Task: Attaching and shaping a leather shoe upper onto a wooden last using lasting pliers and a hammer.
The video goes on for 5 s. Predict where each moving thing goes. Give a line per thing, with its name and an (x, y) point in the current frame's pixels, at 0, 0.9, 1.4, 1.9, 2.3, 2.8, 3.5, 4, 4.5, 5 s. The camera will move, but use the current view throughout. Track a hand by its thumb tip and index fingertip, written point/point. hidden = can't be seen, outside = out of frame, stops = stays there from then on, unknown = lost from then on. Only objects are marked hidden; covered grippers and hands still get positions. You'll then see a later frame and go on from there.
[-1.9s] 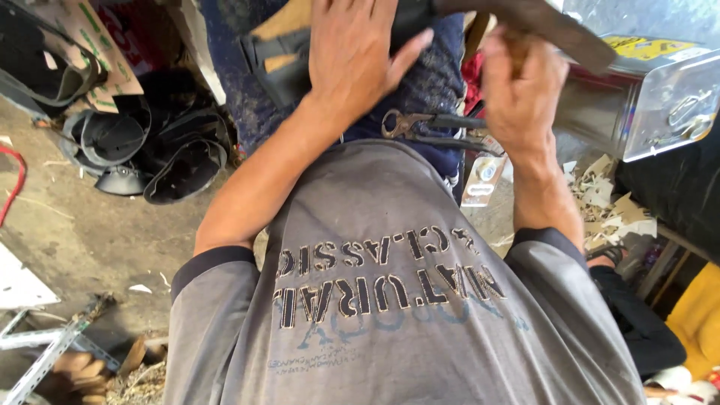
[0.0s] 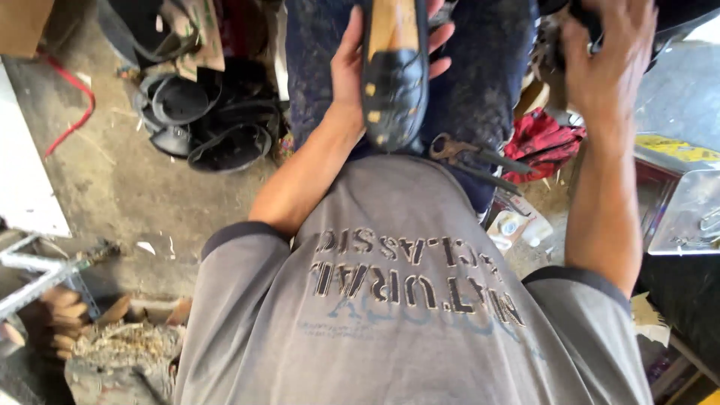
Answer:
black leather shoe on wooden last: (395, 56) (426, 65) (431, 57) (435, 50) (415, 11) (430, 29) (446, 50) (430, 30) (435, 32) (427, 20)
metal lasting pliers: (467, 158) (525, 84) (505, 21) (504, 22) (539, 44) (442, 124) (452, 157) (420, 126) (433, 141) (423, 122)
left hand: (355, 13)/outside (404, 109)/(405, 106) unknown
right hand: (559, 42)/(567, 31) (488, 116)/(485, 97) (476, 9)/(483, 11) (473, 13)/(484, 14) (492, 71)/(500, 43) (444, 166)/(421, 126) (467, 189)/(426, 186) (423, 145)/(411, 128) (437, 162)/(412, 164) (432, 148)/(413, 136)

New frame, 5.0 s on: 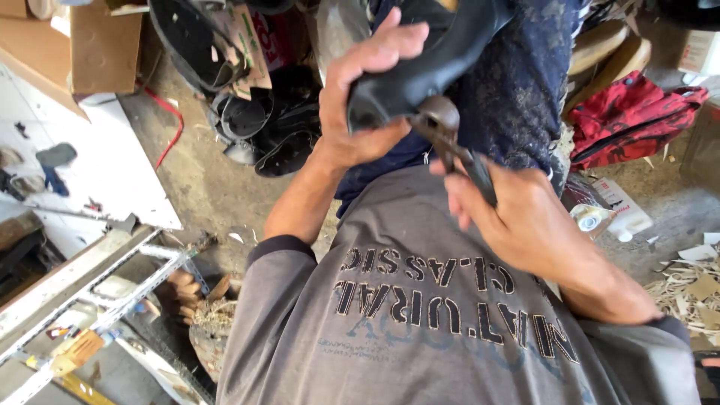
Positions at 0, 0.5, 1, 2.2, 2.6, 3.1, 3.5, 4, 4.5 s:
black leather shoe on wooden last: (428, 58) (419, 46) (422, 48) (406, 60) (396, 50) (400, 48) (402, 46) (406, 44) (406, 59)
metal lasting pliers: (450, 144) (441, 124) (446, 121) (415, 128) (416, 124) (446, 84) (424, 114) (439, 99) (443, 103)
left hand: (411, 117)/(393, 59) (399, 88)/(380, 39) (408, 83)/(383, 37) (373, 95)/(355, 60) (356, 68)/(335, 18) unknown
right hand: (453, 184)/(436, 165) (435, 146)/(425, 133) (443, 160)/(436, 167) (412, 144)/(412, 126) (416, 145)/(419, 134) (441, 118)/(478, 57) (423, 122)/(426, 102) (440, 122)/(431, 119) (450, 121)/(463, 98)

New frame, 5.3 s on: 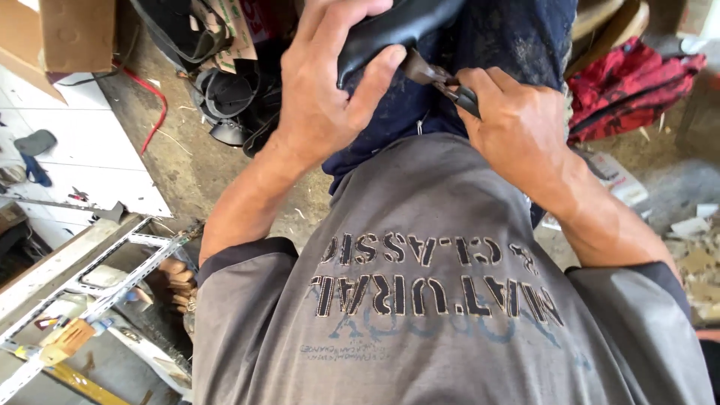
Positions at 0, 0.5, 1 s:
black leather shoe on wooden last: (399, 28) (398, 7) outside
metal lasting pliers: (444, 83) (464, 106) (431, 46)
right hand: (454, 102)/(466, 80) (459, 129)/(451, 112) (441, 78)/(423, 61)

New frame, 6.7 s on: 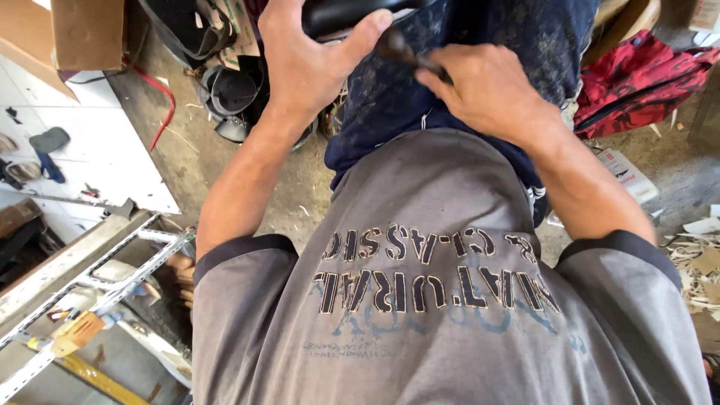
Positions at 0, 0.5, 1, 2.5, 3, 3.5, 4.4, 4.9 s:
black leather shoe on wooden last: (354, 13) (455, 32) (453, 15) (435, 13) (433, 3) outside outside outside
metal lasting pliers: (416, 60) (513, 148) stops
cobbler's hammer: hidden hidden outside outside outside (679, 22) (701, 69) hidden
left hand: (376, 16)/outside (419, 4)/outside (412, 16)/outside (408, 10)/outside outside outside (476, 38)/outside (447, 19)/outside

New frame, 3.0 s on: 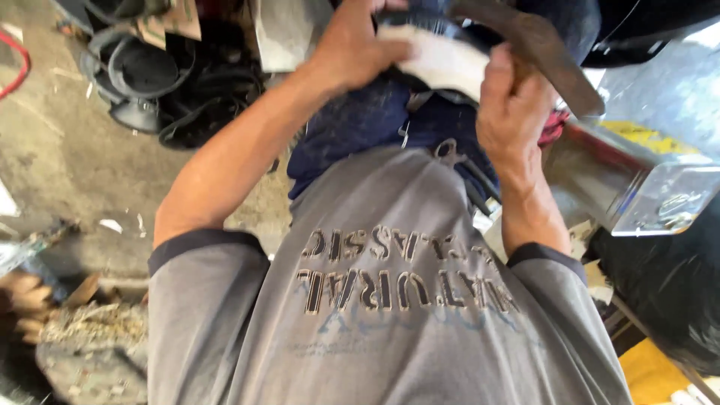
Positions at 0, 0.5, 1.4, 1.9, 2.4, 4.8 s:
black leather shoe on wooden last: (436, 58) (460, 44) (522, 66) (480, 40) (444, 79) (475, 67)
metal lasting pliers: (464, 169) (464, 169) (464, 169) (464, 169) (464, 169) (523, 39)
cobbler's hammer: (531, 47) (604, 120) (601, 148) hidden hidden hidden
left hand: (415, 48)/(404, 3) (473, 70)/(446, 9) (489, 103)/(496, 74) (450, 76)/(451, 40) (421, 30)/(481, 20) (501, 51)/(506, 16)
right hand: (491, 54)/(486, 45) (593, 122)/(578, 131) (594, 139)/(589, 138) unknown

